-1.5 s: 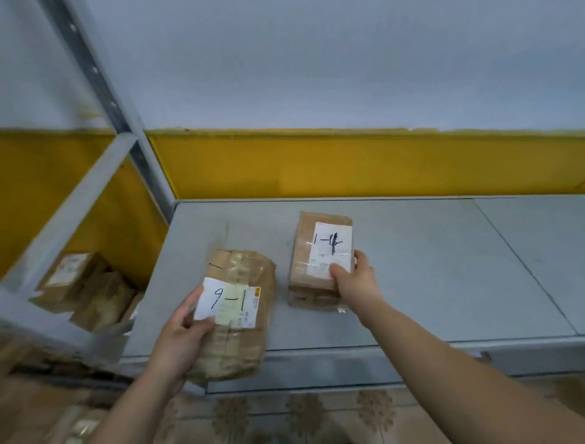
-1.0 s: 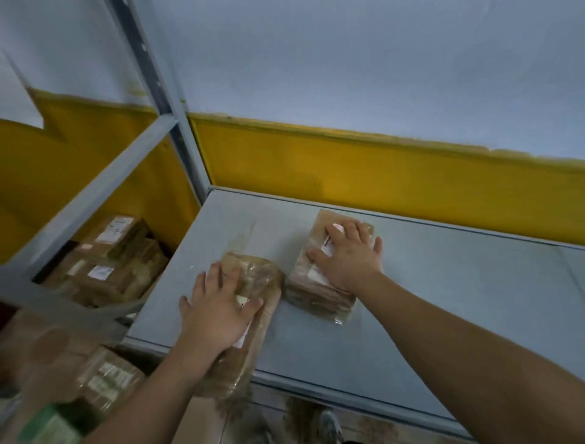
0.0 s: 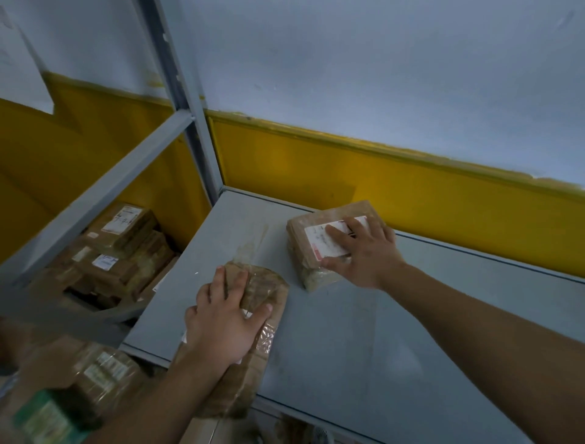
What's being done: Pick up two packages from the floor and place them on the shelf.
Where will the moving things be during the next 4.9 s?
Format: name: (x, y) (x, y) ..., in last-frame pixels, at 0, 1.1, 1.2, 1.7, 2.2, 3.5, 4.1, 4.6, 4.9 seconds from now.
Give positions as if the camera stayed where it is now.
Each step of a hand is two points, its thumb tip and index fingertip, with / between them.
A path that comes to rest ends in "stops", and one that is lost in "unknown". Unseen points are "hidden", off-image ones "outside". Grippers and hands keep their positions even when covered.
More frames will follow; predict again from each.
small cardboard box with scribbled white label: (331, 244) (259, 207) (259, 205) (260, 207) (260, 214) stops
tape-wrapped brown parcel marked 9-1: (233, 339) (237, 332) (238, 333) (236, 334) (230, 338) outside outside outside outside
left hand: (267, 300)/(242, 264) (265, 302)/(241, 265) (265, 303)/(241, 265) (266, 301)/(241, 264) (235, 313)/(215, 268) outside outside outside outside
right hand: (317, 257)/(329, 224) (241, 213)/(258, 190) (240, 212)/(257, 189) (243, 213)/(258, 192) (264, 266)/(294, 236) outside outside outside outside

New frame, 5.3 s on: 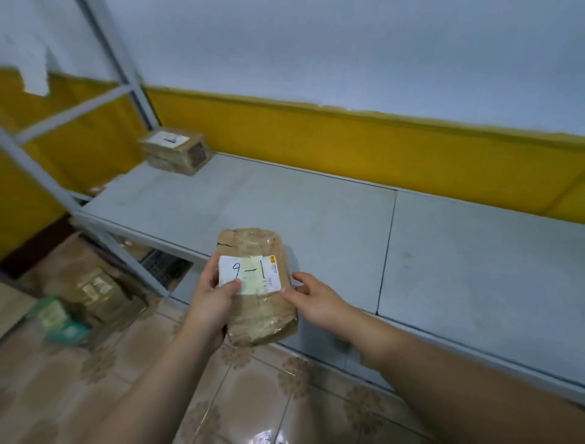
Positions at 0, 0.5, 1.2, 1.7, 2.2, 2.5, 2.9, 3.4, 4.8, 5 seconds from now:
tape-wrapped brown parcel marked 9-1: (256, 286) (197, 346) (283, 325) (299, 318) (300, 314) (307, 323) (308, 325) (309, 329) stops
left hand: (239, 288)/(236, 253) (172, 344)/(165, 313) (272, 329)/(270, 312) (298, 331)/(290, 316) (291, 333)/(290, 306) (296, 341)/(292, 316) (307, 344)/(310, 313) (304, 349)/(310, 319) (135, 357)/(152, 309) outside/(20, 286)
right hand: (279, 285)/(289, 271) (199, 349)/(214, 338) (310, 339)/(319, 334) (333, 334)/(343, 323) (338, 331)/(344, 320) (342, 327)/(347, 317) (344, 328)/(349, 318) (341, 327)/(348, 318) (195, 329)/(223, 298) (64, 283)/(111, 239)

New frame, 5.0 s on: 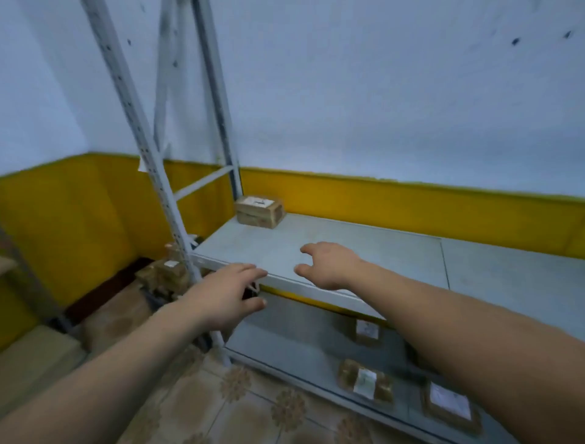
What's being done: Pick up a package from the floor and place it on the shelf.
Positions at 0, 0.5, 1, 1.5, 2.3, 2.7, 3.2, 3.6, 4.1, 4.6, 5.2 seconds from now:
large taped cardboard box with yellowish label: (158, 340) (158, 340) (158, 340) (158, 340) (158, 340) (158, 340) (155, 340) (158, 345) (146, 295) (92, 196) (8, 152)
left hand: (270, 296)/(270, 263) (73, 255)/(84, 220) (76, 228)/(81, 208) (84, 229)/(86, 219) (93, 257)/(98, 257) (108, 289)/(116, 288) (139, 321)/(144, 315) (144, 325)/(146, 322) (123, 275)/(130, 268) (61, 187)/(64, 175) outside
right hand: (293, 263)/(301, 244) (114, 207)/(134, 186) (92, 193)/(106, 179) (105, 200)/(116, 193) (131, 242)/(142, 246) (145, 277)/(155, 280) (165, 325)/(181, 325) (166, 331)/(182, 336) (152, 287)/(172, 285) (100, 194)/(121, 186) (19, 150)/(36, 137)

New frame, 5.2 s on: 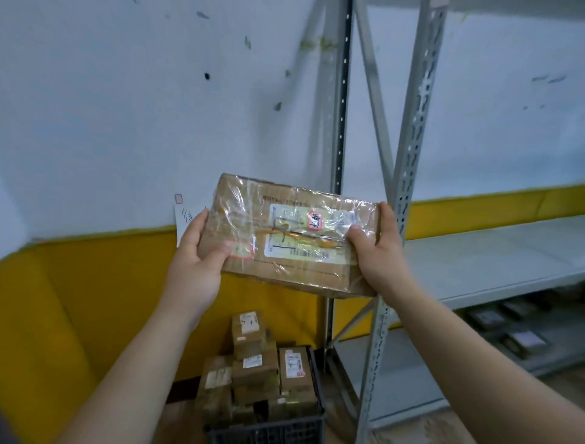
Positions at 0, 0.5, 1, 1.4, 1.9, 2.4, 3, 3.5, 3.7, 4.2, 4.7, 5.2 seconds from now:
large taped cardboard box with yellowish label: (292, 235) (490, 251) outside outside outside outside outside outside outside outside outside outside
left hand: (225, 237)/(205, 205) (408, 237)/(384, 197) outside outside outside outside outside outside outside outside outside (582, 328)/(571, 316)
right hand: (351, 223)/(381, 197) (570, 240)/outside outside outside outside outside outside outside outside outside outside outside

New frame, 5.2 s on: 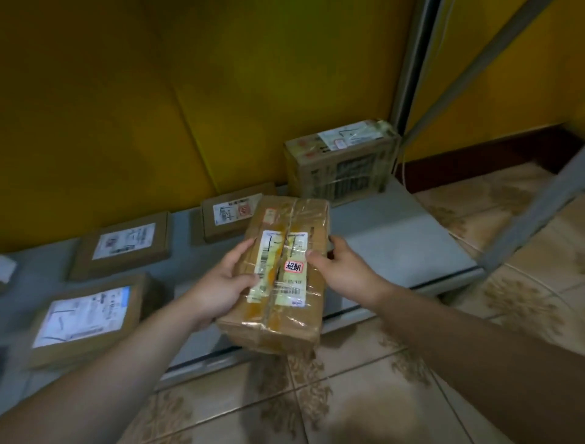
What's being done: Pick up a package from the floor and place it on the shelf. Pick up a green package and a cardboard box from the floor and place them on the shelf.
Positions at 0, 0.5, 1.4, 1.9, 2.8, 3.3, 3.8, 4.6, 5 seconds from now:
large taped cardboard box with yellowish label: (279, 272) (278, 268) (251, 271) (250, 276) (239, 264) (239, 264) (239, 264) hidden hidden
left hand: (260, 273)/(255, 235) (283, 256)/(256, 227) (241, 301)/(243, 232) (267, 263)/(241, 224) (268, 238)/(248, 198) unknown
right hand: (309, 251)/(316, 241) (328, 232)/(322, 238) (338, 271)/(350, 244) (338, 271)/(350, 244) (384, 242)/(399, 222) unknown

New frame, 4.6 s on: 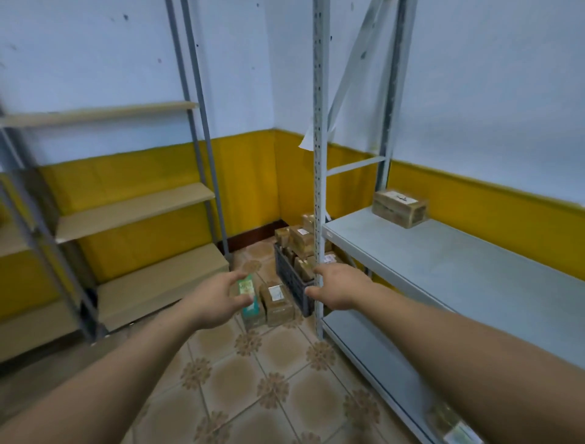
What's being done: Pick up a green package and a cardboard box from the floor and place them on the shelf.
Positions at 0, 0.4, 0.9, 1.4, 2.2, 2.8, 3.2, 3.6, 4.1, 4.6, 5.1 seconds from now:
green package: (249, 297) (249, 297) (249, 297) (249, 297) (246, 293) (247, 293) (249, 292) (253, 292) (256, 282) (251, 229) (249, 207)
taped cardboard box marked 5-1: (277, 303) (277, 303) (277, 303) (277, 303) (277, 303) (274, 301) (272, 296) (277, 300) (275, 276) (275, 276) hidden
left hand: (256, 293)/(246, 271) (246, 247)/(236, 236) (220, 230)/(216, 226) (237, 230)/(234, 231) (254, 276)/(248, 276) (255, 276)/(248, 274) (251, 275)/(242, 276) (248, 275)/(241, 278) (244, 269)/(243, 273) (240, 222)/(243, 223) (237, 198)/(240, 197)
right hand: (303, 287)/(314, 271) (276, 237)/(283, 230) (252, 226)/(261, 225) (271, 224)/(276, 230) (273, 291)/(279, 292) (277, 302)/(291, 302) (284, 296)/(288, 298) (282, 300)/(288, 307) (272, 273)/(269, 278) (271, 219)/(266, 224) (256, 190)/(280, 206)

